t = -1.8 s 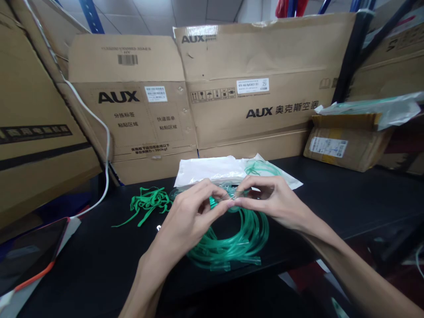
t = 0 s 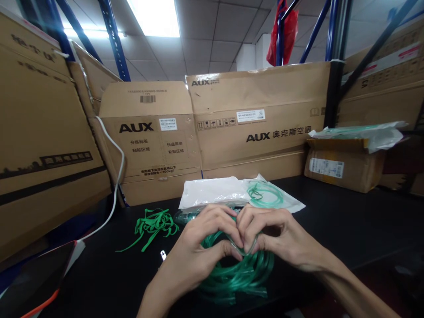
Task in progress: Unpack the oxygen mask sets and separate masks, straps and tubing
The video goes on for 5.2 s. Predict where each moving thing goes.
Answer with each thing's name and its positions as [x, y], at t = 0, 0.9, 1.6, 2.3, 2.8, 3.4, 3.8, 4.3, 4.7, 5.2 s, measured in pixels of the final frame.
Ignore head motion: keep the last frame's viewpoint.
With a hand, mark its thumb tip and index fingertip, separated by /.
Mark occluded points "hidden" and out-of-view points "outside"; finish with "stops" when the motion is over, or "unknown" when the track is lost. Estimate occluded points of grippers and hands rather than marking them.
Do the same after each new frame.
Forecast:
clear oxygen mask with metal nose clip: [241, 244] [243, 244] [243, 250] [242, 240] [242, 239] [236, 227] [231, 215] [229, 211] [231, 212] [234, 221]
left hand: [244, 244]/[242, 253] [244, 249]/[243, 247] [245, 250]/[241, 261] [237, 239]/[239, 251] [233, 235]/[242, 248] [233, 222]/[235, 226] [227, 209]/[228, 211] [226, 208]/[231, 208] [229, 209]/[232, 215] [228, 216]/[231, 215]
right hand: [244, 249]/[248, 260] [247, 252]/[249, 254] [242, 257]/[250, 262] [243, 243]/[246, 247] [243, 242]/[246, 245] [237, 221]/[236, 219] [232, 223]/[228, 204] [236, 221]/[227, 202] [235, 221]/[227, 202] [242, 230]/[236, 210]

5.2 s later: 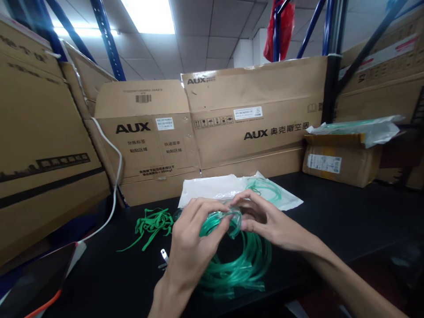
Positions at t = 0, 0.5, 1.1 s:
left hand: [225, 214]/[228, 213] [218, 215]/[219, 219] [224, 213]/[223, 214]
right hand: [239, 227]/[233, 208] [238, 228]/[227, 201] [237, 224]/[230, 212]

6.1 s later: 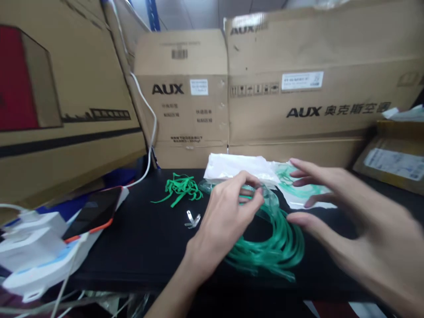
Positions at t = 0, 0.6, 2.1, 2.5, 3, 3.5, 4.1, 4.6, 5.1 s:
clear oxygen mask with metal nose clip: [264, 200] [279, 200] [295, 204] [277, 203] [285, 196] [281, 199] [279, 203] [278, 201] [282, 198]
green elastic strap: hidden hidden [250, 210] [251, 208] [259, 213] [261, 219] [260, 221] [257, 218] [260, 220]
left hand: [260, 192]/[261, 190] [200, 169]/[191, 177] [251, 186]/[250, 194] [257, 185]/[252, 191] [265, 211]/[267, 202] [262, 204]/[266, 206] [258, 202]/[266, 210] [255, 188]/[258, 191] [260, 192]/[264, 199]
right hand: [296, 223]/[297, 174] [265, 202]/[259, 183] [270, 202]/[267, 208] [259, 205]/[258, 204] [263, 197]/[267, 199] [263, 194]/[262, 197] [265, 187]/[261, 193] [276, 179]/[266, 188] [278, 188]/[271, 186]

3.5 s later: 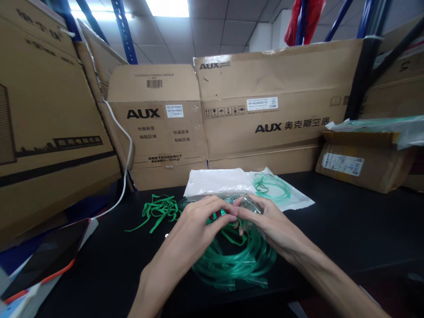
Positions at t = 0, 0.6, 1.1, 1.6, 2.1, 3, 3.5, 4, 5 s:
clear oxygen mask with metal nose clip: [248, 210] [247, 214] [246, 213] [248, 210] [243, 210] [243, 201] stops
left hand: [233, 218]/[237, 219] [231, 216]/[239, 222] [227, 203]/[231, 205] [231, 207]/[236, 212] [234, 210]/[238, 218] [234, 206]/[237, 218] [231, 205]/[233, 210] [232, 203]/[235, 212] [240, 206]/[242, 223]
right hand: [232, 208]/[233, 211] [234, 201]/[232, 207] [241, 193]/[237, 201] [243, 201]/[239, 200] [238, 212]/[231, 197] [237, 210]/[235, 213] [247, 199]/[247, 204] [249, 197]/[249, 201] [244, 207]/[246, 212]

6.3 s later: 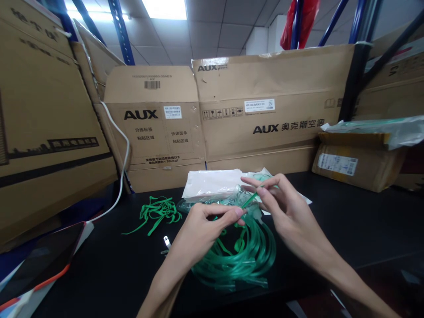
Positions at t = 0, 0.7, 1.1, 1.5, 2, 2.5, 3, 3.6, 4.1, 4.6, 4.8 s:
clear oxygen mask with metal nose clip: [248, 206] [245, 201] [242, 203] [251, 210] [247, 200] [247, 202] [243, 197] [245, 198] [244, 203] [250, 218] [243, 212]
green elastic strap: [241, 225] [242, 226] [241, 229] [242, 224] [231, 231] [235, 231] [237, 214] [233, 213] [223, 215] [231, 225] [235, 227]
left hand: [243, 209]/[246, 225] [243, 208]/[245, 212] [243, 205]/[248, 209] [243, 208]/[242, 224] [229, 204]/[234, 207] [226, 223]/[229, 226] [228, 197]/[223, 195] [232, 201]/[230, 199] [229, 197]/[228, 194] [239, 207]/[239, 201] [226, 196]/[222, 208]
right hand: [259, 188]/[261, 195] [249, 200]/[250, 206] [245, 205]/[247, 209] [257, 191]/[260, 199] [242, 207]/[247, 189] [240, 212]/[237, 193] [246, 213]/[245, 193] [240, 215]/[247, 193] [251, 203]/[245, 197] [242, 200]/[238, 202] [244, 201]/[242, 205]

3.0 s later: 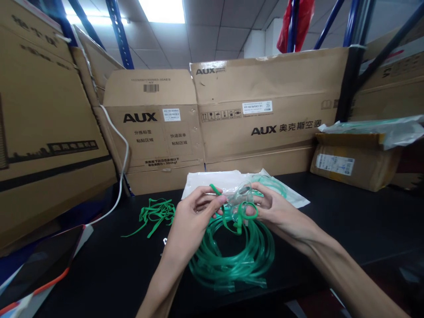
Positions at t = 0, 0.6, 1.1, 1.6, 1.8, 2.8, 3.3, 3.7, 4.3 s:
clear oxygen mask with metal nose clip: [241, 198] [243, 199] [242, 204] [248, 219] [242, 213] [268, 202] [267, 207] [258, 215] [245, 203]
green elastic strap: [235, 215] [231, 214] [221, 216] [229, 226] [233, 228] [240, 207] [246, 210] [237, 213] [238, 209]
left hand: [227, 198]/[222, 196] [230, 202]/[229, 200] [227, 199]/[226, 196] [237, 208]/[237, 202] [224, 198]/[221, 209] [229, 207]/[229, 205] [240, 216]/[235, 209] [245, 216]/[247, 205] [238, 212]/[241, 204]
right hand: [243, 214]/[243, 194] [238, 216]/[245, 194] [249, 203]/[243, 199] [240, 201]/[236, 203] [243, 202]/[240, 206] [261, 195]/[259, 197] [260, 198]/[259, 200] [253, 210]/[246, 211] [258, 203]/[253, 202]

